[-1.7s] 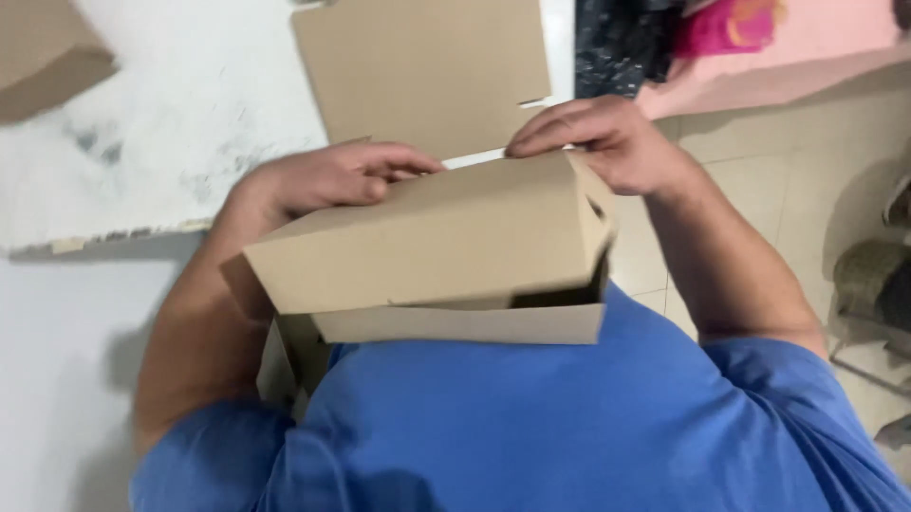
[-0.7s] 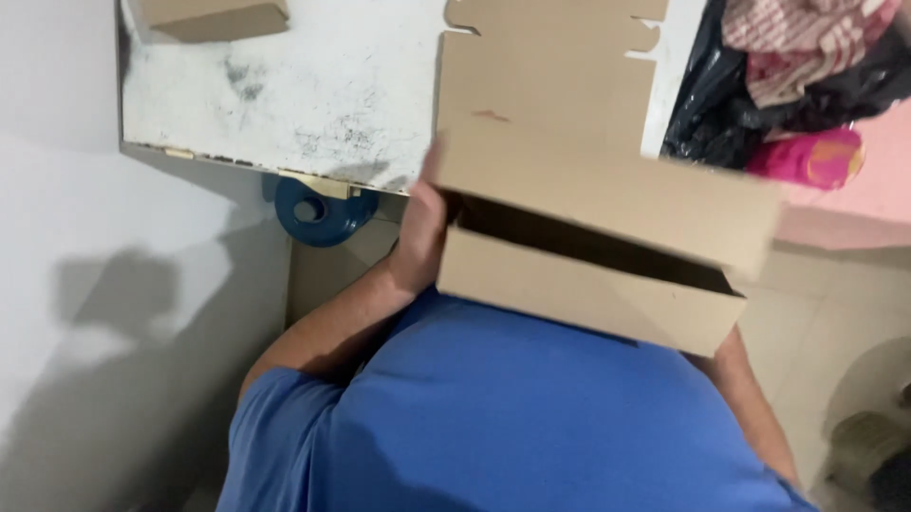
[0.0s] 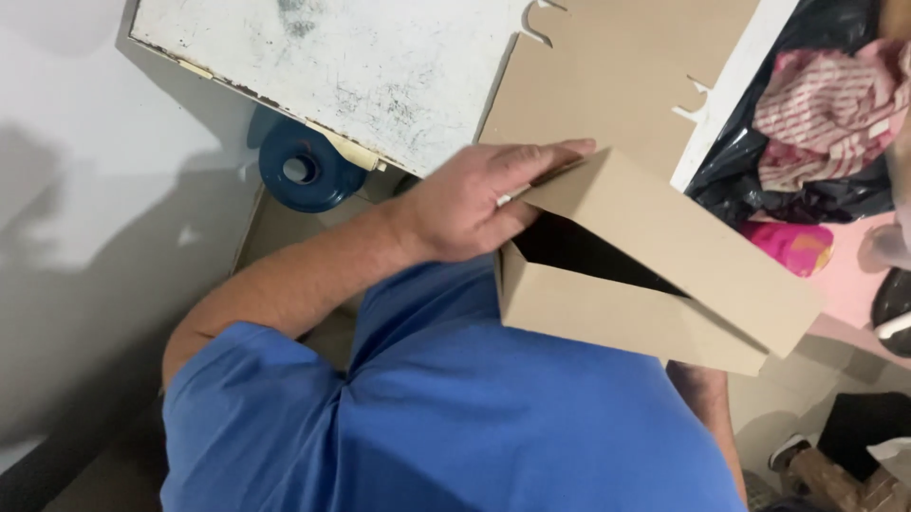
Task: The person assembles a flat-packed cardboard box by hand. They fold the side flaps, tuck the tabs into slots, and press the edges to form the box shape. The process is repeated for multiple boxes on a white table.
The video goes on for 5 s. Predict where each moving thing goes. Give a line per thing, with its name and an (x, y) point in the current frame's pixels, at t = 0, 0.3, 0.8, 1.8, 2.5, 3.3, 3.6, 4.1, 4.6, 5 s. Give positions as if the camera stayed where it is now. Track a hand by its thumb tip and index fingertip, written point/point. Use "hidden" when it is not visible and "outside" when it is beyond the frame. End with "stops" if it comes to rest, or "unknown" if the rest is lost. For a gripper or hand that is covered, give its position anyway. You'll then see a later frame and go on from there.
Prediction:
folded brown cardboard box: (648, 267) (622, 237) (663, 223) (636, 172) (606, 233) (596, 191) (579, 180) (632, 211) (634, 194) (625, 207)
left hand: (536, 209)/(586, 144) (557, 204)/(547, 152) (568, 192)/(578, 174) (527, 166)/(549, 121) (541, 289)/(563, 183) (531, 188)/(532, 134) (511, 192)/(505, 129) (558, 237)/(583, 65) (599, 215)/(595, 58) (599, 215)/(629, 167)
right hand: (653, 271)/(655, 248) (651, 267)/(655, 245) (669, 247)/(668, 220) (692, 256)/(778, 214) (652, 260)/(705, 220) (605, 197)/(688, 166) (616, 211)/(687, 168) (619, 267)/(718, 208) (613, 270)/(724, 191) (642, 255)/(681, 189)

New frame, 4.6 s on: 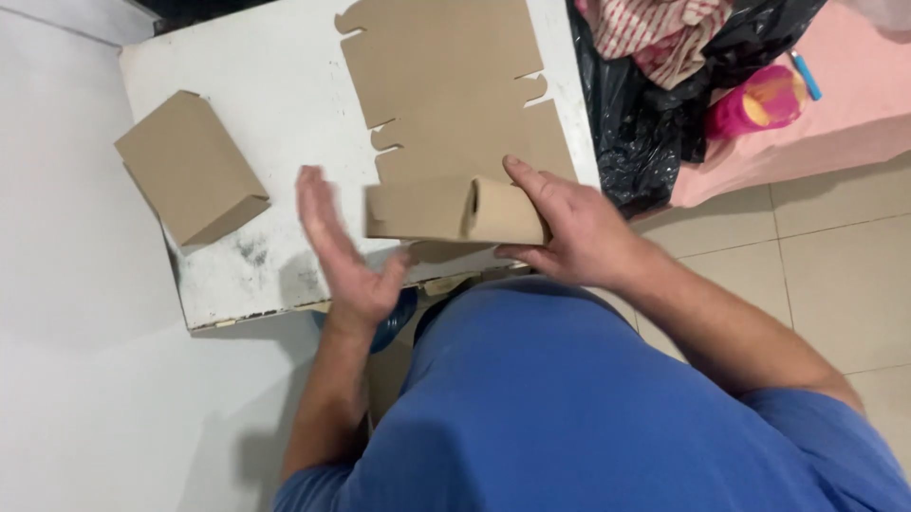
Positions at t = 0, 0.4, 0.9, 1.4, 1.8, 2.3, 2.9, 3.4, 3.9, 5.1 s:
folded brown cardboard box: (458, 213) (478, 219) (493, 215) (499, 211) (507, 216) (504, 216) (504, 219) (499, 223) (505, 221) (490, 213)
left hand: (416, 257)/(328, 184) (471, 236)/(454, 195) (470, 205)/(465, 194) (474, 208)/(468, 192) (511, 198)/(508, 183) (508, 205)/(512, 189) (506, 201)/(507, 192) (522, 205)/(527, 189) (512, 204)/(517, 190) (448, 207)/(446, 200)
right hand: (506, 267)/(510, 162) (528, 237)/(491, 182) (514, 193)/(489, 178) (532, 192)/(518, 171) (532, 194)/(528, 179) (533, 204)/(528, 183) (535, 198)/(532, 186) (533, 204)/(534, 185) (535, 205)/(537, 184) (543, 186)/(561, 179)

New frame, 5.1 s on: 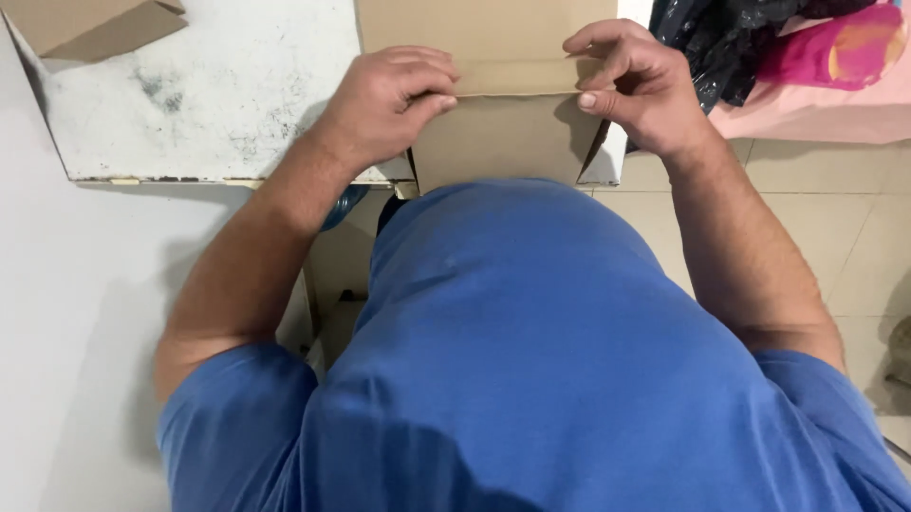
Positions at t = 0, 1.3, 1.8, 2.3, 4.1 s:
folded brown cardboard box: (505, 121) (164, 32) hidden hidden hidden
flat die-cut cardboard sheet: (484, 26) (484, 26) (505, 81) (498, 118) (475, 132)
left hand: (457, 101)/(456, 91) (209, 97)/(122, 14) (446, 173)/(420, 124) (428, 174)/(397, 137) (446, 153)/(431, 116)
right hand: (576, 102)/(600, 98) (509, 199)/(506, 182) (562, 180)/(578, 137) (600, 156)/(609, 115) (535, 159)/(535, 121)

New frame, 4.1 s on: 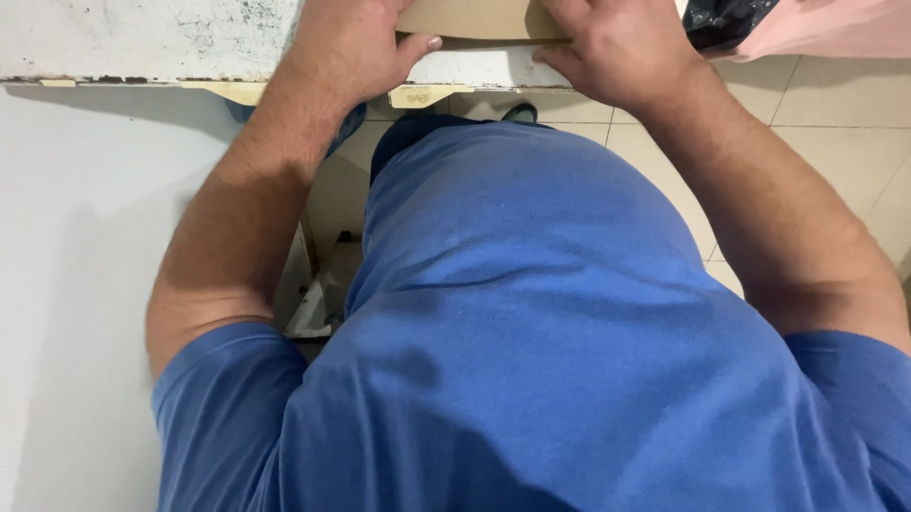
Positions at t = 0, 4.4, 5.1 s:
flat die-cut cardboard sheet: (477, 17) outside outside
left hand: (440, 47)/outside (542, 12)/(544, 4) outside
right hand: (549, 56)/(553, 1) outside (657, 81)/(641, 83)

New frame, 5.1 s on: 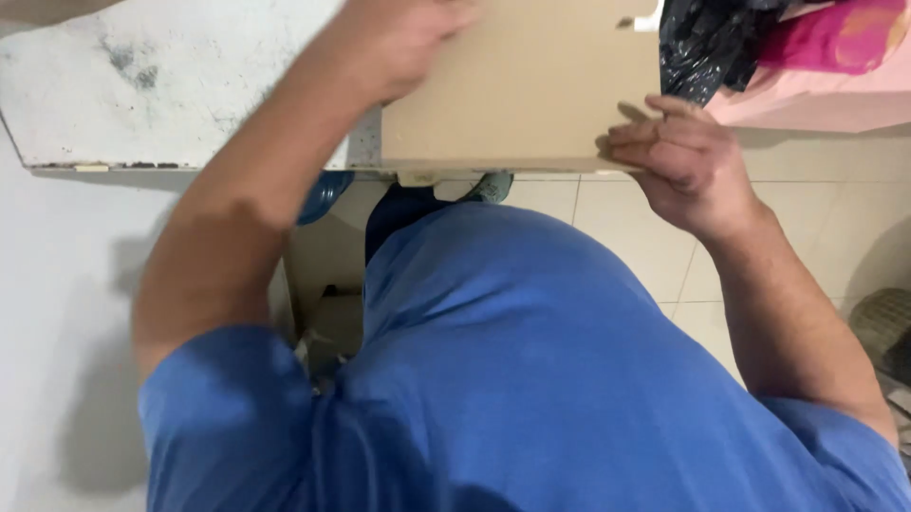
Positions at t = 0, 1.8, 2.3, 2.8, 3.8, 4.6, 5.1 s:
flat die-cut cardboard sheet: (520, 78) (544, 47) (543, 63) (543, 78) (529, 66) (523, 32) outside
right hand: (626, 155)/(612, 158) (707, 45)/(700, 39) unknown

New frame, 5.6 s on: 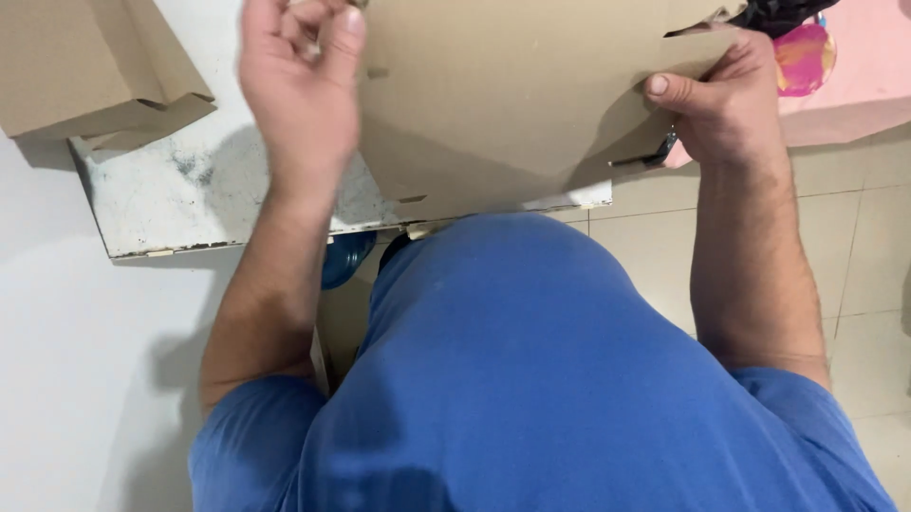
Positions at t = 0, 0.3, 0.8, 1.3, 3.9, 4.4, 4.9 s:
flat die-cut cardboard sheet: (520, 92) (560, 68) (573, 97) (451, 36) outside (459, 87) (446, 97)
left hand: (351, 54)/(310, 2) (513, 165)/outside (511, 148)/(496, 66) (432, 69)/(460, 62) unknown
right hand: (654, 82)/(662, 43) (659, 98)/(663, 52) (626, 49)/(629, 21) (473, 99)/(455, 54) outside (499, 132)/(487, 120) (470, 125)/(464, 117)

